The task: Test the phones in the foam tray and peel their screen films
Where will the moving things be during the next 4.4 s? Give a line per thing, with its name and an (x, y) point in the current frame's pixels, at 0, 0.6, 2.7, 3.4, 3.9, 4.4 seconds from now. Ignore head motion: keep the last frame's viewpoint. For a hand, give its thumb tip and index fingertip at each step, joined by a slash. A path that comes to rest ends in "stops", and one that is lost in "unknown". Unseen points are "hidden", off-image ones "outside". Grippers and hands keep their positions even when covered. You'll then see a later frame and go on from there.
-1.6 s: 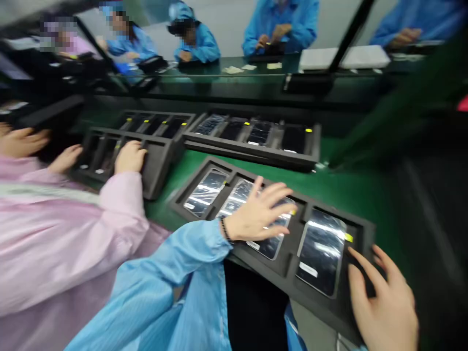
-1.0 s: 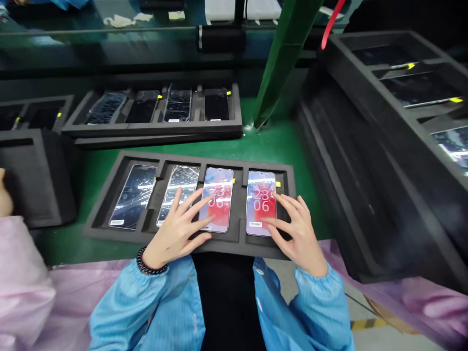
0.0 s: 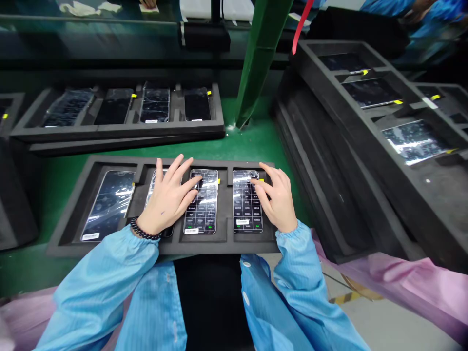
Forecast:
left hand: (193, 190)/(200, 179) (196, 193)/(203, 180) (185, 196)/(194, 183) (183, 194)/(188, 186) (187, 196)/(193, 183) (195, 198)/(204, 180)

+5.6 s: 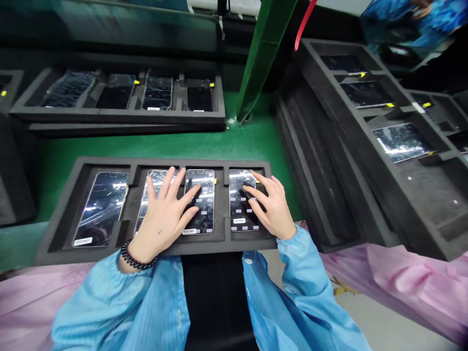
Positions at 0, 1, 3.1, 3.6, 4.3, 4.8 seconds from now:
left hand: (195, 205)/(199, 187) (180, 217)/(189, 199) (176, 226)/(187, 206) unknown
right hand: (250, 198)/(243, 188) (247, 210)/(241, 201) unknown

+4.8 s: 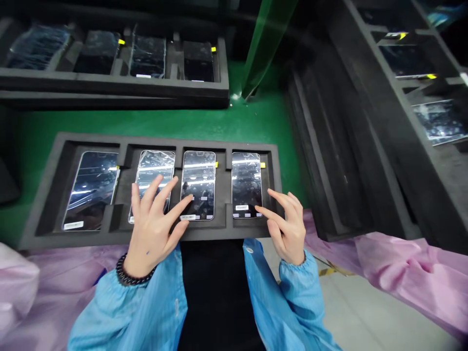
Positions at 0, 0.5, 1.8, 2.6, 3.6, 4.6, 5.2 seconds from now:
left hand: (185, 217)/(195, 197) (174, 241)/(191, 205) (186, 243)/(195, 203) (172, 225)/(179, 202) (168, 215)/(184, 190) stops
right hand: (272, 216)/(256, 209) (268, 224)/(254, 219) (213, 233)/(207, 216) (259, 202)/(251, 190) (237, 168)/(234, 159) (262, 167)/(256, 163) (263, 199)/(257, 193)

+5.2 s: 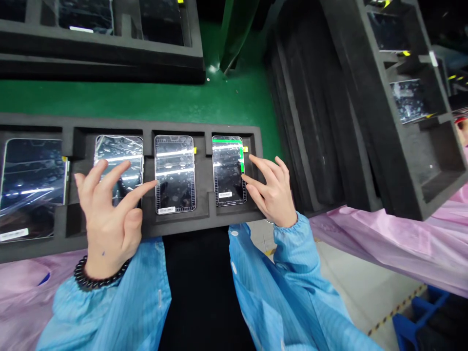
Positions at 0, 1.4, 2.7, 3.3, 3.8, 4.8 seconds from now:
right hand: (247, 184)/(241, 178) (247, 206)/(238, 201) (254, 204)/(246, 198) (251, 205)/(242, 199) (222, 214)/(219, 207) (214, 150)/(214, 140)

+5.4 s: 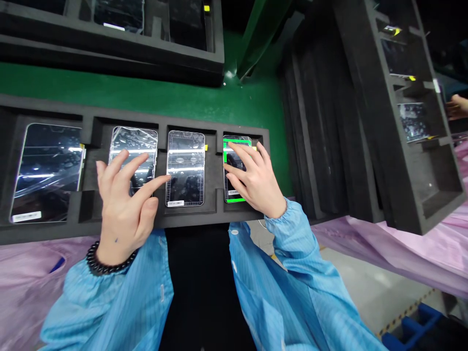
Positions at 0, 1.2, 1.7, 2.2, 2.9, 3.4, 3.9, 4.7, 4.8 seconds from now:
right hand: (228, 173)/(224, 168) (231, 196)/(225, 188) (235, 212)/(229, 208) (234, 210)/(227, 205) (254, 157)/(248, 147) (251, 152)/(245, 143) stops

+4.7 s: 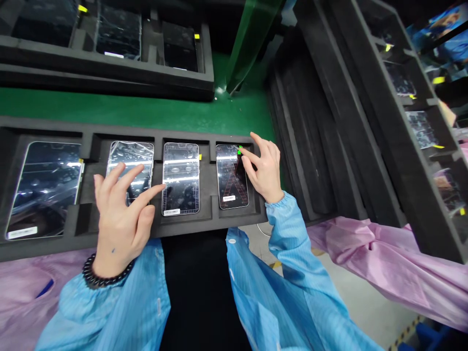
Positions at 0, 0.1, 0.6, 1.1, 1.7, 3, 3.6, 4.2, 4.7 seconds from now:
left hand: (150, 205)/(166, 184) (150, 206)/(166, 184) (151, 206)/(165, 184) (150, 207)/(165, 184) (150, 207)/(165, 184) (151, 206)/(167, 185) (152, 207)/(164, 187) (169, 230)/(166, 220) (183, 232)/(177, 227)
right hand: (243, 156)/(239, 151) (244, 157)/(239, 151) (241, 164)/(235, 163) (239, 178)/(232, 177) (231, 209)/(223, 207) (229, 172)/(225, 167) (244, 197)/(238, 190) (258, 205)/(256, 211) (223, 170)/(218, 167)

